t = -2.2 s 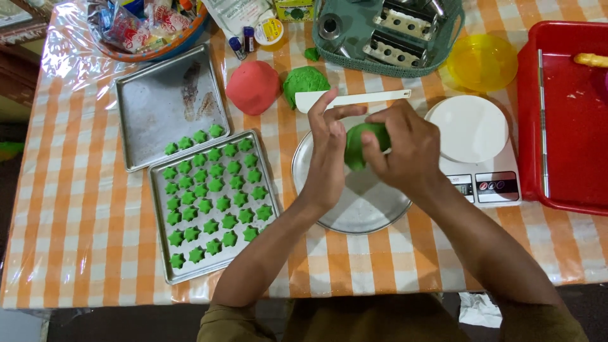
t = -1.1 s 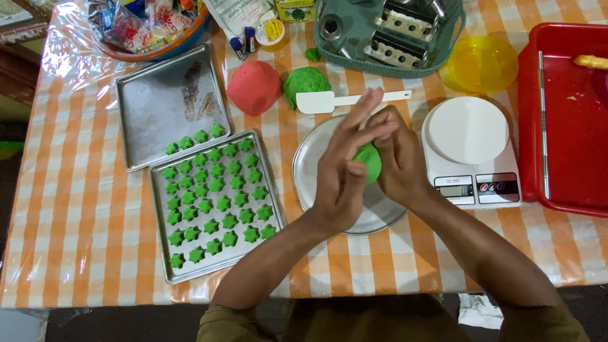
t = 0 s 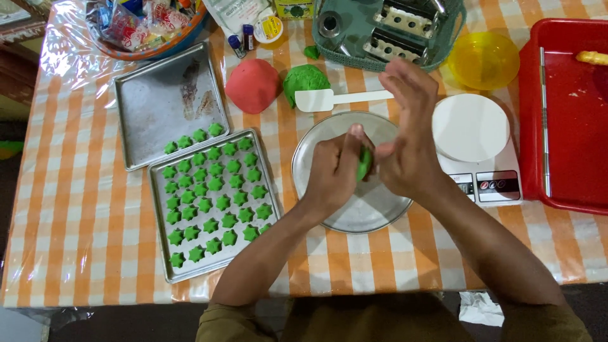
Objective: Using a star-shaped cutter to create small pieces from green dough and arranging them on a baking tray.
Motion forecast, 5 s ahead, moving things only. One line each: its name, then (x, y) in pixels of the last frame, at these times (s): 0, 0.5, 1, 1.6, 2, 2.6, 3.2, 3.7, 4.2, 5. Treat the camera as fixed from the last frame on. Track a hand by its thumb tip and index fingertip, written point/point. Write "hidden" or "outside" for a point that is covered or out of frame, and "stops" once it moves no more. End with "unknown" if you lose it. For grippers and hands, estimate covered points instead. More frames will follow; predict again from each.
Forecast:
smooth green dough ball: (362, 163) (346, 140) (340, 148) (373, 116) (349, 122) (357, 121) (355, 119) (336, 136) (336, 152) (349, 176)
left hand: (359, 126)/(373, 172) (344, 155)/(324, 85) (319, 103)/(305, 35) (379, 127)/(378, 80) (355, 122)/(312, 64) (332, 103)/(347, 125) (324, 96)/(342, 129) (356, 114)/(347, 66) (321, 119)/(324, 53) (360, 142)/(372, 122)
right hand: (386, 146)/(389, 74) (367, 135)/(338, 78) (360, 181)/(363, 90) (397, 104)/(381, 36) (342, 125)/(339, 105) (371, 99)/(381, 115) (379, 107)/(376, 89) (371, 129)/(358, 126) (345, 191)/(344, 97) (361, 213)/(346, 112)

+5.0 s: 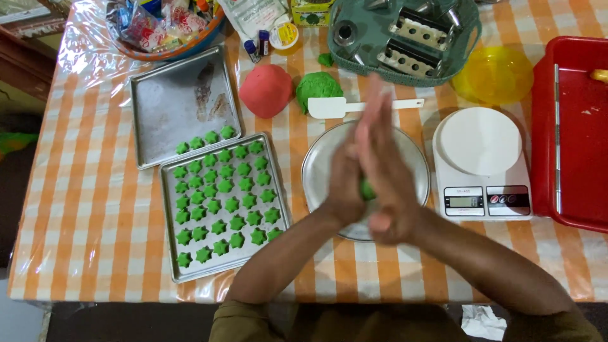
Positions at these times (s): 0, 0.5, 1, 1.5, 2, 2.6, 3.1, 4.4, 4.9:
smooth green dough ball: (368, 187) (364, 176) (394, 172) (358, 176) (367, 167) (364, 182) (362, 168) (359, 183) (374, 158)
left hand: (379, 154)/(390, 134) (346, 155)/(351, 88) (380, 184)/(376, 99) (334, 144)/(347, 100) (362, 146)/(349, 76) (345, 156)/(350, 108) (378, 175)/(349, 89) (317, 126)/(347, 101) (345, 137)/(367, 86)
right hand: (381, 225)/(370, 125) (388, 223)/(372, 121) (461, 183)/(439, 37) (371, 224)/(358, 106) (393, 192)/(374, 90) (380, 217)/(364, 117) (368, 190)/(354, 100) (371, 207)/(355, 117) (344, 148)/(383, 82)

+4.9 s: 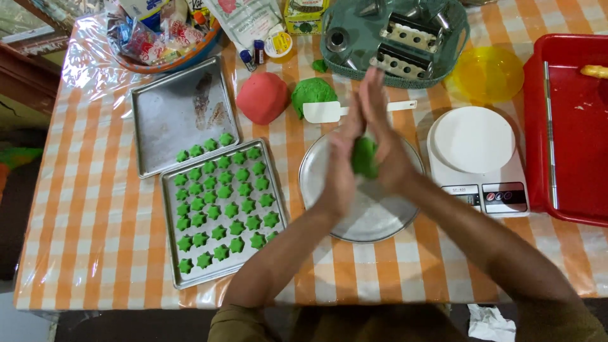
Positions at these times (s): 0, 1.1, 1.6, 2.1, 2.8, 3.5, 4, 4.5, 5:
smooth green dough ball: (365, 158) (373, 161) (353, 167) (345, 168) (344, 174) (340, 176) (362, 155) (351, 180) (341, 170)
left hand: (334, 137)/(355, 88) (346, 148)/(363, 99) (336, 129)/(366, 106) (301, 128)/(331, 82) (300, 130)/(332, 88) (298, 123)/(320, 79) (338, 143)/(354, 111) (334, 148)/(358, 124) (293, 126)/(320, 80)
right hand: (336, 149)/(369, 84) (349, 144)/(395, 57) (360, 175)/(358, 87) (350, 190)/(346, 98) (351, 203)/(336, 120) (345, 210)/(335, 127) (332, 140)/(359, 62) (353, 171)/(344, 92) (357, 194)/(344, 117)

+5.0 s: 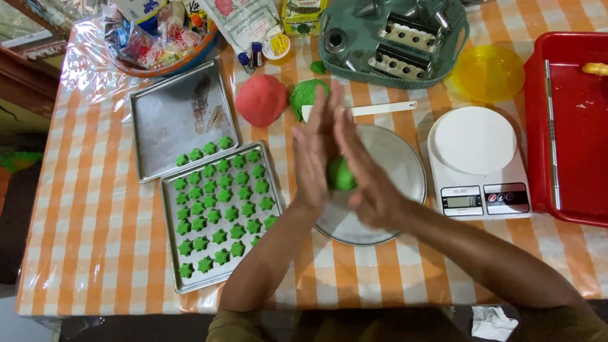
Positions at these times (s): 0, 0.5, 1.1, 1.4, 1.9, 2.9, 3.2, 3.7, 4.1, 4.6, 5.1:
smooth green dough ball: (341, 174) (364, 164) (344, 184) (352, 196) (352, 170) (352, 197) (369, 172) (345, 183) (346, 181) (372, 174) (353, 187)
left hand: (292, 130)/(319, 83) (345, 146)/(356, 110) (301, 131)/(331, 91) (329, 145)/(357, 130) (303, 142)/(333, 94) (337, 171)/(352, 115) (346, 148)/(363, 122) (310, 140)/(337, 96) (308, 141)/(325, 92) (354, 166)/(368, 119) (341, 147)/(358, 103)
right hand: (358, 199)/(343, 120) (390, 139)/(363, 67) (358, 214)/(339, 132) (360, 238)/(341, 136) (362, 188)/(346, 102) (358, 180)/(364, 99) (395, 196)/(371, 88) (351, 217)/(334, 133) (361, 210)/(332, 119) (357, 162)/(369, 69) (385, 185)/(366, 92)

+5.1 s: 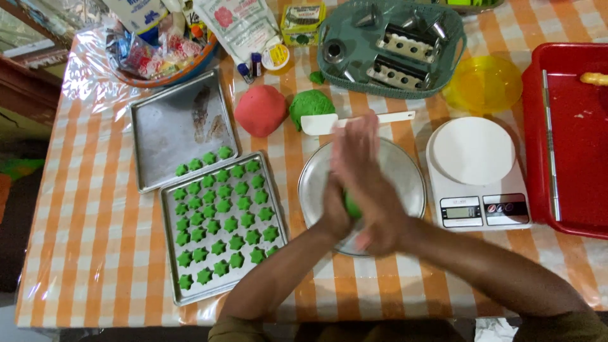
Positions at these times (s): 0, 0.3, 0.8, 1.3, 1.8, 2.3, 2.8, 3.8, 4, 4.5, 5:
smooth green dough ball: (352, 203) (368, 186) (350, 201) (364, 177) (349, 214) (351, 190) (366, 182) (353, 182) (346, 200) (344, 195) (361, 183)
left hand: (340, 162)/(357, 119) (348, 169)/(381, 160) (307, 162)/(339, 108) (338, 163)/(358, 123) (317, 148)/(359, 135) (304, 157)/(342, 115) (337, 166)/(367, 133) (323, 154)/(350, 126) (346, 184)/(346, 135) (297, 148)/(328, 110) (342, 157)/(365, 136)
right hand: (384, 204)/(364, 109) (393, 200)/(365, 98) (370, 238)/(341, 150) (389, 164)/(373, 81) (352, 269)/(341, 158) (360, 219)/(349, 127) (393, 184)/(371, 89) (361, 210)/(342, 125) (359, 237)/(326, 142) (358, 226)/(347, 147) (373, 167)/(362, 84)

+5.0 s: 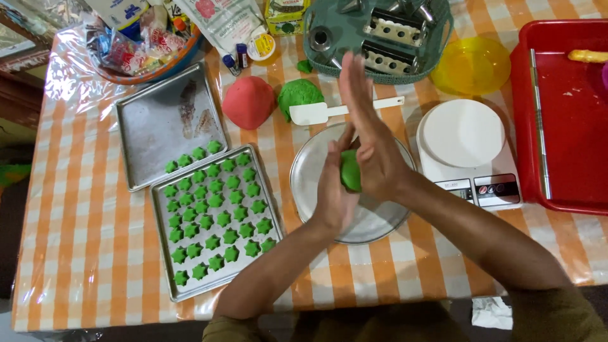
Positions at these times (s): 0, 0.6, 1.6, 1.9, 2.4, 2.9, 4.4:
smooth green dough ball: (351, 170) (339, 192) (343, 200) (353, 179) (334, 191) (350, 176) (348, 172)
left hand: (332, 145)/(355, 123) (292, 146)/(329, 100) (315, 154)/(339, 110) (334, 150)/(367, 127) (285, 148)/(313, 95) (324, 150)/(342, 116) (330, 149)/(358, 126)
right hand: (360, 151)/(348, 66) (354, 221)/(333, 139) (351, 245)/(329, 144) (375, 198)/(346, 97) (357, 239)/(329, 143) (338, 158)/(351, 81) (331, 160)/(340, 81)

